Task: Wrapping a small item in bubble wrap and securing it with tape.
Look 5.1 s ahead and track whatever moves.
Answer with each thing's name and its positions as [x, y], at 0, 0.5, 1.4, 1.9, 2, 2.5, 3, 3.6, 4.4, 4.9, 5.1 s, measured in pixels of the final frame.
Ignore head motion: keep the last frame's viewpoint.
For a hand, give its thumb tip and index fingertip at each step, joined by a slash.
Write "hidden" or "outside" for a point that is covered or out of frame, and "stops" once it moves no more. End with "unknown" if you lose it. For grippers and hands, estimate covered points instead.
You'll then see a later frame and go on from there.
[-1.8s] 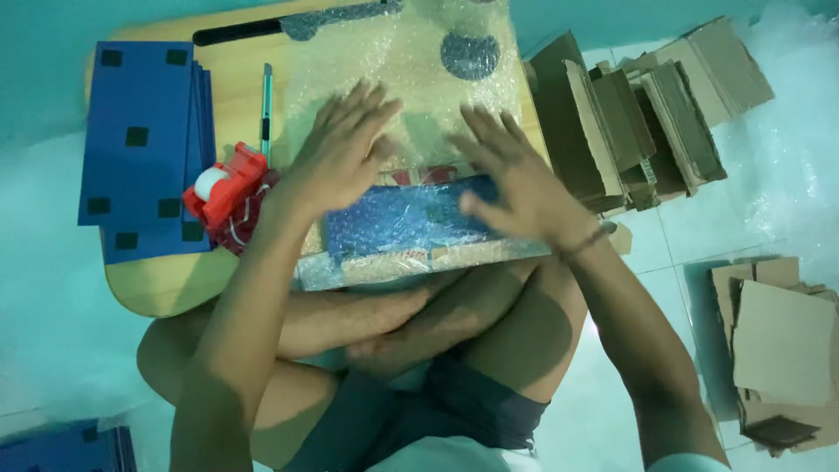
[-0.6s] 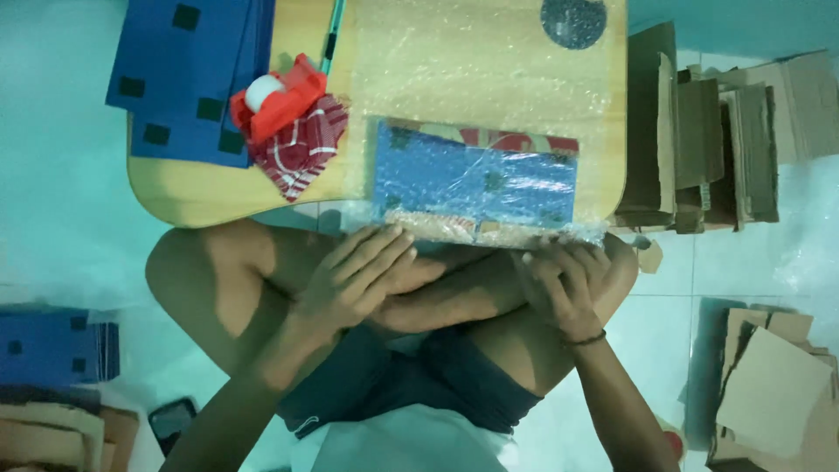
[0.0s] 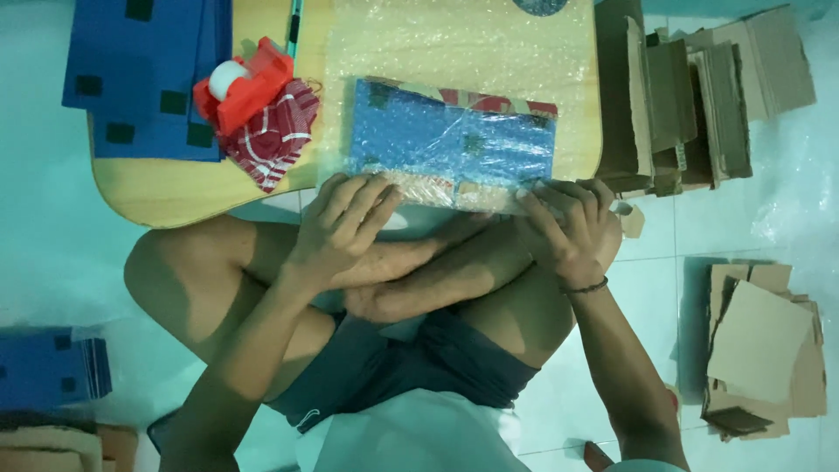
blue and cardboard flat packet: [451, 147] [450, 152] [457, 145] [455, 146] [454, 147] [452, 149] [447, 149] [450, 166] [487, 51] [466, 70] [468, 69]
bubble wrap sheet: [459, 102] [458, 108] [461, 114] [457, 116] [456, 117] [455, 118] [450, 114] [456, 105] [490, 19] [464, 48] [467, 45]
left hand: [385, 188]/[407, 180] [376, 177]/[404, 179] [396, 205]/[398, 181] [407, 208]/[416, 188] [424, 228]/[418, 195] [416, 226]/[424, 190] [405, 211]/[416, 188] [395, 203]/[415, 190] [381, 19]/outside [385, 23]/outside [389, 26]/outside
right hand: [523, 210]/[510, 193] [515, 208]/[518, 196] [545, 207]/[550, 192] [536, 197]/[546, 175] [545, 194]/[546, 184] [493, 213]/[504, 171] [502, 213]/[484, 202] [527, 225]/[528, 212] [597, 47]/[595, 11] [564, 44]/[545, 28] [559, 45]/[554, 15]

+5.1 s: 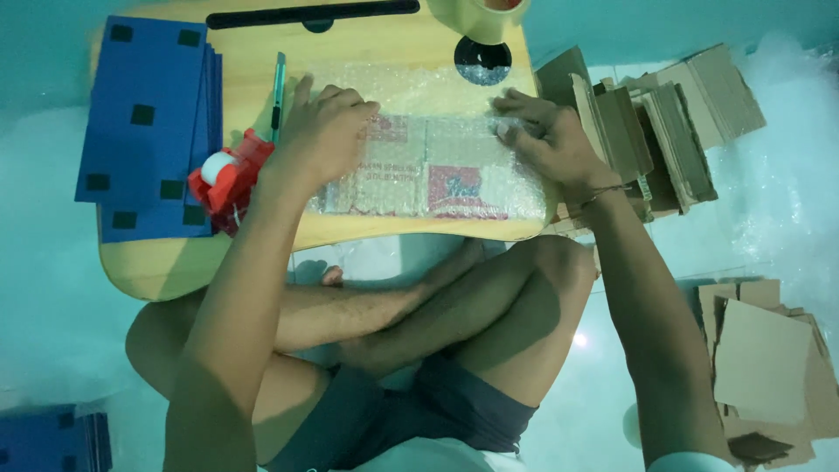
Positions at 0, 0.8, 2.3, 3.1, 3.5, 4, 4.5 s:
bubble wrap sheet: [425, 144] [417, 156] [418, 160] [421, 160] [422, 156] [420, 152] [419, 138]
left hand: [354, 134]/[371, 106] [421, 185]/[397, 131] [444, 225]/[429, 167] [405, 255]/[402, 189] [409, 254]/[409, 185] [410, 254]/[406, 185] [457, 208]/[427, 132]
right hand: [505, 141]/[497, 114] [437, 206]/[450, 148] [441, 191]/[450, 133] [446, 181]/[451, 134] [437, 151]/[439, 48] [450, 91]/[453, 80] [456, 96]/[453, 82]

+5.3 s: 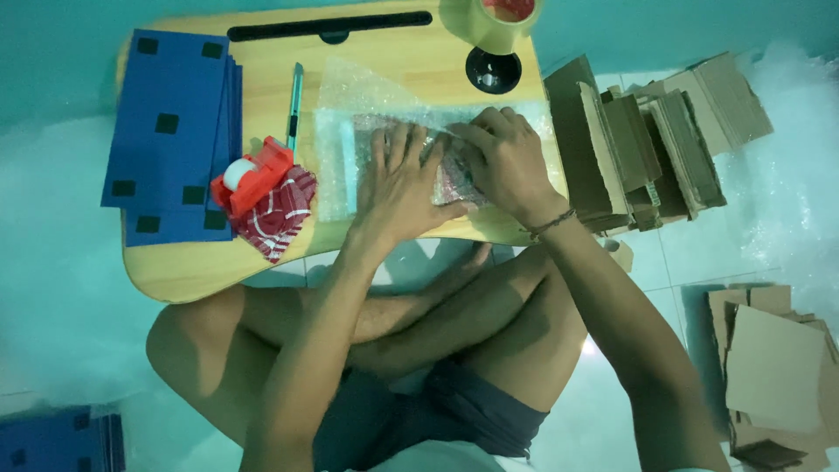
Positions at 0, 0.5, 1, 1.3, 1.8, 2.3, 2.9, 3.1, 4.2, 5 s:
bubble wrap sheet: [427, 152] [436, 155] [439, 160] [435, 160] [433, 161] [438, 167] stops
left hand: [471, 203]/[438, 147] [389, 111]/[389, 32] [370, 128]/[368, 127] [358, 146]/[364, 142] [375, 160]/[369, 142] [379, 150]/[379, 150] [374, 145]/[366, 151] [373, 144]/[365, 154] [385, 182]/[387, 152] [374, 278]/[374, 272]
right hand: [462, 142]/[457, 134] [471, 154]/[454, 135] [463, 149]/[461, 135] [460, 151]/[461, 120] [398, 159]/[401, 144] [394, 165]/[394, 149] stops

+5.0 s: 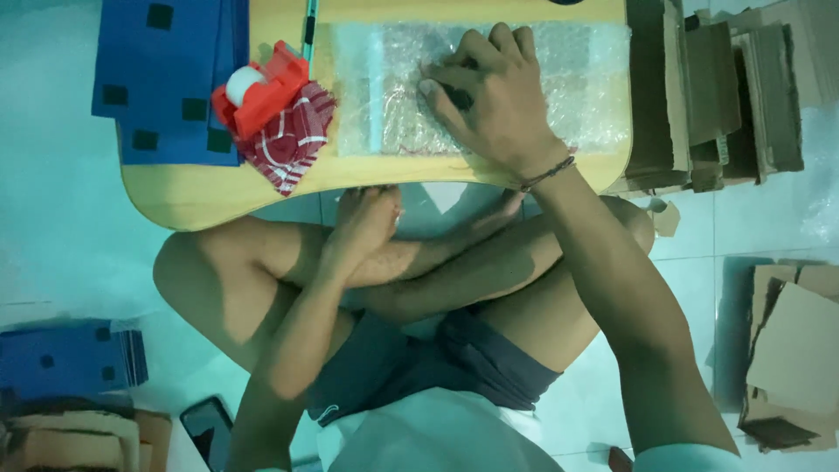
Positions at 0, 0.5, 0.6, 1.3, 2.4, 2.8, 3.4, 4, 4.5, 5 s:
blue and cardboard flat packet: [478, 89] [474, 95] [478, 94] [469, 93] [463, 82] [476, 87] stops
red tape dispenser: [260, 89] [260, 89] [260, 89] [260, 89] [260, 89] [260, 89] [463, 21] [469, 55] [463, 63] [471, 56]
left hand: [389, 217]/[390, 211] [432, 212]/[421, 201] [440, 214]/[425, 200] [437, 230]/[428, 208] [419, 253]/[416, 227] [285, 109]/[222, 55] [469, 52]/outside [463, 97]/[458, 30] stops
right hand: [425, 85]/[427, 68] [431, 93]/[429, 70] [431, 91]/[429, 70] [418, 92]/[423, 79] [419, 83]/[425, 73] [425, 85]/[441, 90] [436, 101]/[446, 105] [526, 37]/outside [501, 63]/[504, 58] [534, 51]/[539, 63]

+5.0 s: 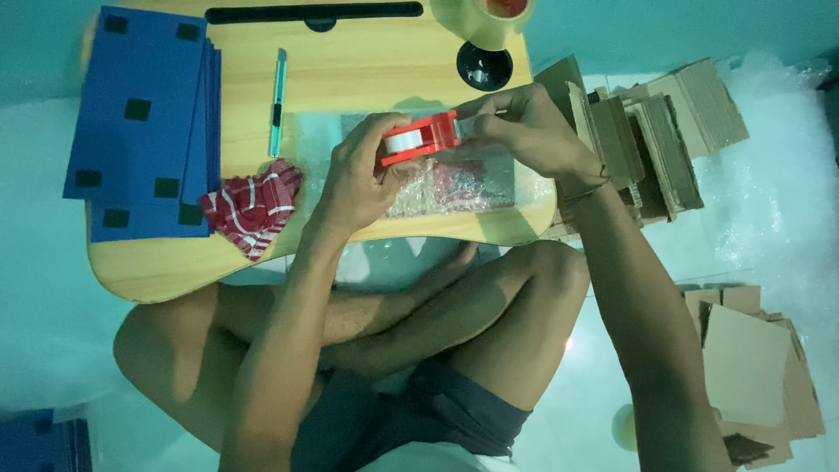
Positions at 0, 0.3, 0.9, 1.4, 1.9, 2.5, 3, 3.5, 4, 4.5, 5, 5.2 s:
red tape dispenser: [421, 138] [422, 139] [423, 137] [414, 135] [409, 133] [293, 81] [141, 113] [129, 121] stops
piece of clear tape: [467, 127] [467, 126] [468, 124] [491, 98] [492, 94] [450, 123] [442, 137] [429, 132] [421, 132] [360, 67] [393, 168] [395, 174]
left hand: [417, 164]/[409, 118] [417, 169]/[407, 120] [424, 166]/[409, 115] [419, 166]/[401, 120] [415, 161]/[395, 115] [314, 111]/[271, 66] [185, 117]/[95, 85] [430, 133]/[419, 130] [422, 134]/[430, 109] [362, 75]/[347, 49] [382, 193]/[366, 176] [380, 208]/[367, 187]
right hand: [471, 130]/[477, 138] [471, 129]/[471, 137] [469, 129]/[468, 138] [493, 112]/[509, 110] [497, 98]/[486, 102] [458, 139]/[455, 105] [454, 158]/[443, 123] [443, 169]/[436, 131] [441, 166]/[428, 140] [432, 164]/[430, 115] [406, 165]/[397, 145] [405, 166]/[401, 143]

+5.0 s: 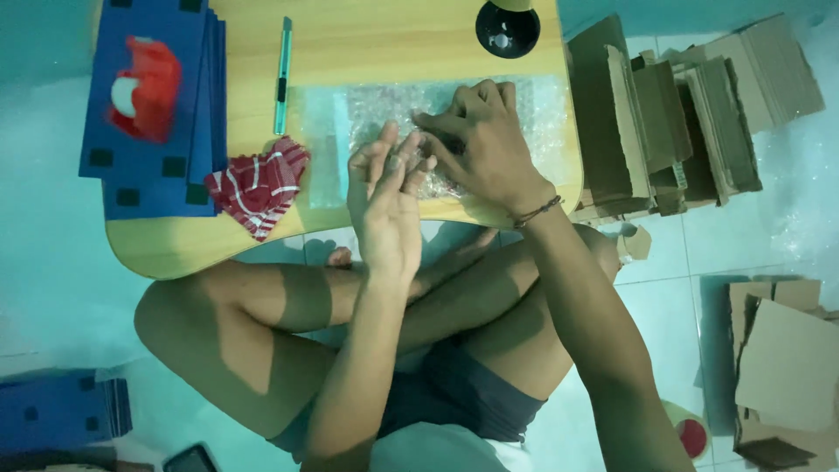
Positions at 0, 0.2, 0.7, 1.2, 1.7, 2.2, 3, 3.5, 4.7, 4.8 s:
left hand: [397, 167]/[381, 149] [394, 183]/[381, 161] [388, 196]/[383, 170] [409, 192]/[391, 162] [395, 141]/[398, 145] [390, 152]/[395, 147] [387, 150]/[395, 148] [385, 164]/[393, 156] [391, 171]/[393, 160] [387, 185]/[387, 163]
right hand: [425, 138]/[416, 116] [424, 139]/[420, 114] [423, 147]/[402, 92] [420, 146]/[397, 115] [421, 146]/[404, 118] [417, 142]/[405, 119] [420, 140]/[405, 121] [423, 148]/[402, 133] [405, 190]/[413, 120] [421, 181]/[432, 110]

